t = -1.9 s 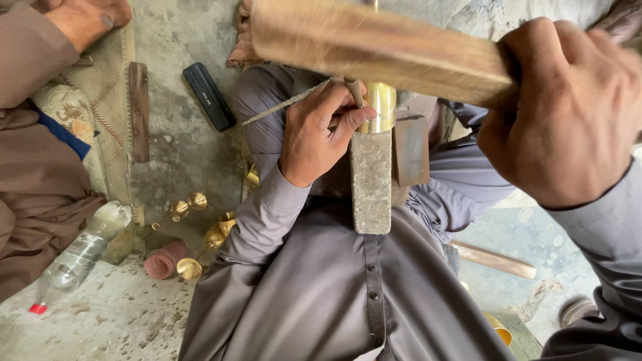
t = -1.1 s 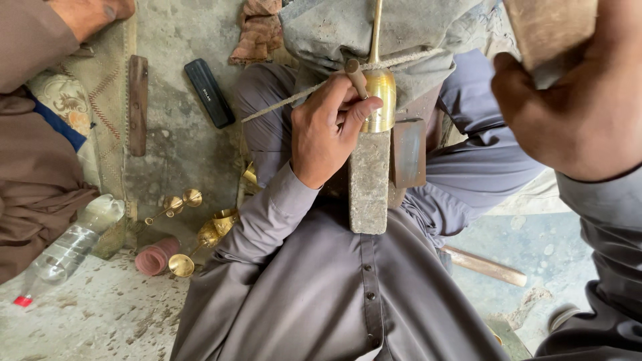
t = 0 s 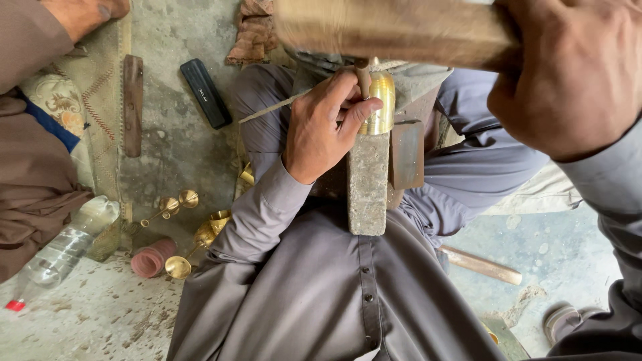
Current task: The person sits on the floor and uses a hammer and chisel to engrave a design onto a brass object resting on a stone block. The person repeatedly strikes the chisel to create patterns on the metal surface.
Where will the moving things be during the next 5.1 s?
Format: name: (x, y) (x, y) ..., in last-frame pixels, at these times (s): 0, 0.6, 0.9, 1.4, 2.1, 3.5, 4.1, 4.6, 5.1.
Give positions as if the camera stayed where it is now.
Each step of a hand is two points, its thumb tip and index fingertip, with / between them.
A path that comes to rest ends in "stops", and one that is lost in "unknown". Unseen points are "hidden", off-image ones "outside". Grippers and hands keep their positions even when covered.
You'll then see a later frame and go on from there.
wooden mallet stick: (441, 32) (444, 32) (439, 50) (470, 80) (425, 221) (425, 221) (425, 221) (413, 205) (518, 204)
small metal chisel: (365, 83) (364, 87) (365, 89) (369, 90) (320, 115) (324, 127) (274, 110) (285, 108) (286, 107)
left hand: (379, 101)/(362, 84) (381, 104)/(364, 89) (380, 108)/(365, 89) (380, 107)/(368, 90) (346, 129)/(330, 117) (349, 138)/(336, 125) (310, 122)/(284, 109) (320, 120)/(293, 100) (314, 116)/(293, 100)
right hand: (518, 46)/(505, 16) (516, 63)/(502, 14) (510, 61)/(503, 26) (528, 118)/(527, 97) (517, 341)/(499, 275) outside (480, 241)/(491, 223) (400, 229)/(427, 223) (480, 238)/(510, 223)

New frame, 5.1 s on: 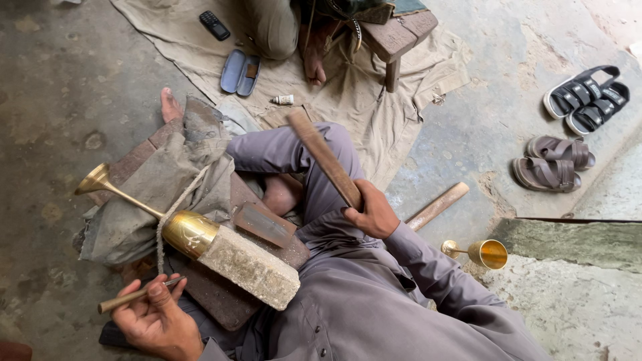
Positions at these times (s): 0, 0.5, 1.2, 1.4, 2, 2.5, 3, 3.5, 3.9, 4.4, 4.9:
wooden mallet stick: (332, 167) (327, 161) (201, 128) (167, 141) (155, 142) (145, 178) (138, 174) (154, 179) (139, 179) (144, 183) (146, 181)
small metal chisel: (132, 296) (136, 264) (149, 228) (145, 232) (146, 232) (147, 232) (151, 231) (153, 234) (153, 232) (160, 232) (159, 233)
left hand: (153, 280)/(139, 285) (171, 255)/(141, 253) (174, 227)/(157, 224) (169, 231)/(154, 231) (167, 230)/(158, 232) (166, 230)/(157, 230) (171, 229)/(161, 229) (169, 231)/(161, 230) (173, 230)/(165, 229) stops
right hand: (341, 208)/(346, 179) (328, 202)/(339, 175) (221, 161)/(198, 131) (195, 147)/(160, 134) (192, 134)/(142, 134) (187, 135)/(146, 136) (187, 137)/(147, 139) (188, 141)/(160, 142) (188, 144)/(154, 142) (187, 138)/(145, 146) (189, 142)/(148, 139)

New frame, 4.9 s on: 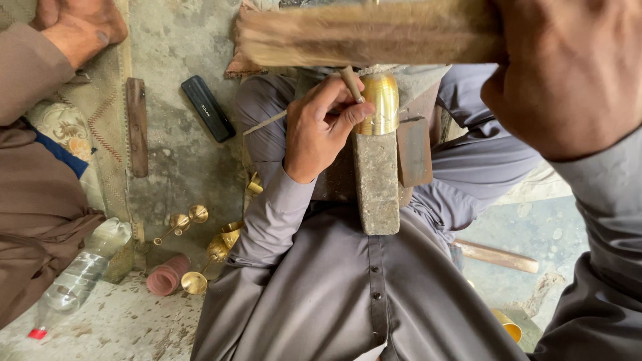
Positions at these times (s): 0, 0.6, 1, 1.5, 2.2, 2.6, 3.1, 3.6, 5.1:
wooden mallet stick: (421, 33) (423, 36) (429, 49) (594, 93) (529, 143) (505, 169) (585, 182) (561, 186) (511, 176)
small metal chisel: (354, 88) (353, 86) (355, 90) (384, 76) (425, 112) (428, 137) (427, 123) (422, 137) (415, 139)
left hand: (372, 105)/(358, 88) (372, 103)/(358, 88) (373, 106)/(360, 95) (399, 104)/(394, 70) (412, 133)/(424, 103) (407, 136)/(443, 127) (411, 135)/(439, 114) (399, 140)/(441, 130) (393, 145)/(433, 132)
right hand: (524, 51)/(512, 1) (521, 55)/(509, 14) (519, 69)/(524, 41) (531, 138)/(596, 116) (548, 173)/(569, 140) (502, 186)/(528, 173) (528, 198)/(566, 183) (510, 194)/(532, 180) (524, 180)/(543, 166)

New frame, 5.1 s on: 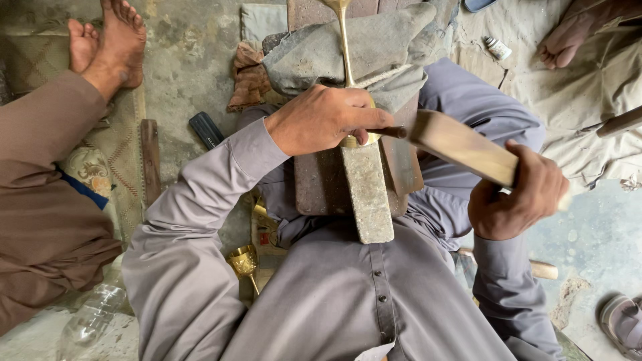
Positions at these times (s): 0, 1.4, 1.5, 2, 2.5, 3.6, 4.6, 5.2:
wooden mallet stick: (483, 158) (409, 32) (380, 17) (429, 16) (473, 81) (401, 40) (378, 38) (385, 31)
small metal chisel: (384, 130) (317, 99) (315, 99) (330, 97) (355, 106) (323, 97) (321, 93) (323, 90)
left hand: (367, 139)/(398, 121) (336, 108)/(321, 99) (336, 107)/(322, 100) (346, 112)/(333, 99) (359, 118)/(359, 97) (339, 106)/(325, 100) stops
right hand: (497, 162)/(509, 144) (488, 61)/(458, 16) (473, 39)/outside (503, 54)/(476, 30) (535, 97)/(522, 74) (465, 36)/(450, 22) (439, 27)/outside (450, 39)/(439, 17)

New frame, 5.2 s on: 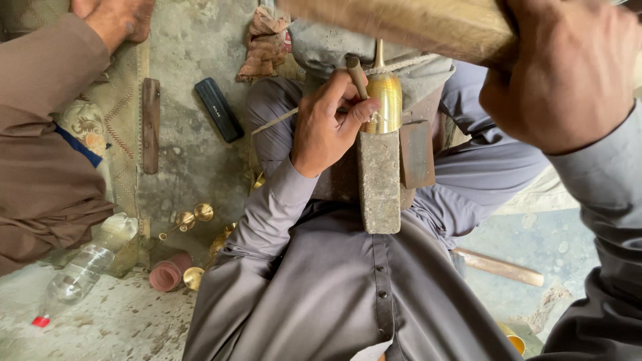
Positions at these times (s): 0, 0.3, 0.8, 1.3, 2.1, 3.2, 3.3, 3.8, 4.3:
wooden mallet stick: (446, 28) (461, 56) (520, 65) (509, 50) (532, 108) (572, 183) (545, 171) (565, 176) (513, 173)
small metal chisel: (360, 82) (374, 91) (376, 87) (386, 88) (421, 103) (424, 130) (424, 130) (424, 133) (423, 138)
left hand: (379, 100)/(359, 90) (387, 108)/(369, 92) (390, 110)/(381, 82) (395, 111)/(383, 87) (415, 128)/(420, 92) (415, 146)/(430, 116) (413, 147)/(427, 117) (401, 131)/(435, 123) (397, 132)/(432, 132)
right hand: (517, 48)/(512, 22) (530, 73)/(534, 64) (534, 94)/(568, 87) (541, 88)/(537, 55) (502, 132)/(534, 138) (515, 186)/(546, 171) (513, 185)/(542, 168) (508, 183)/(539, 164) (508, 183)/(537, 162)

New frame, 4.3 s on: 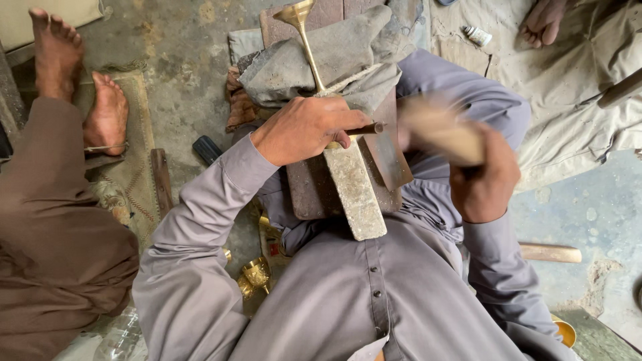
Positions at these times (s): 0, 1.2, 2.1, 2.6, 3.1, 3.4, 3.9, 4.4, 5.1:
wooden mallet stick: (456, 138) (455, 153) (482, 145) (449, 141) (330, 86) (373, 70) (420, 122) (455, 79) (385, 58)
small metal chisel: (361, 130) (364, 138) (373, 131) (350, 118) (269, 139) (278, 141) (269, 119) (294, 113) (303, 104)
long-stemmed brass goblet: (335, 130) (335, 130) (335, 130) (335, 130) (322, 114) stops
left hand: (339, 131)/(365, 122) (341, 134)/(369, 130) (351, 132)/(376, 124) (346, 122)/(352, 118) (290, 142)/(279, 136) (299, 148)/(287, 139) (295, 127)/(280, 116) (310, 113)/(297, 107) (317, 108)/(303, 97)
right hand: (456, 149)/(473, 122) (456, 147)/(477, 126) (463, 151)/(475, 131) (453, 149)/(461, 138) (325, 135)/(348, 97) (361, 110)/(370, 78) (422, 142)/(435, 126) (443, 135)/(463, 83) (440, 46)/(428, 31)

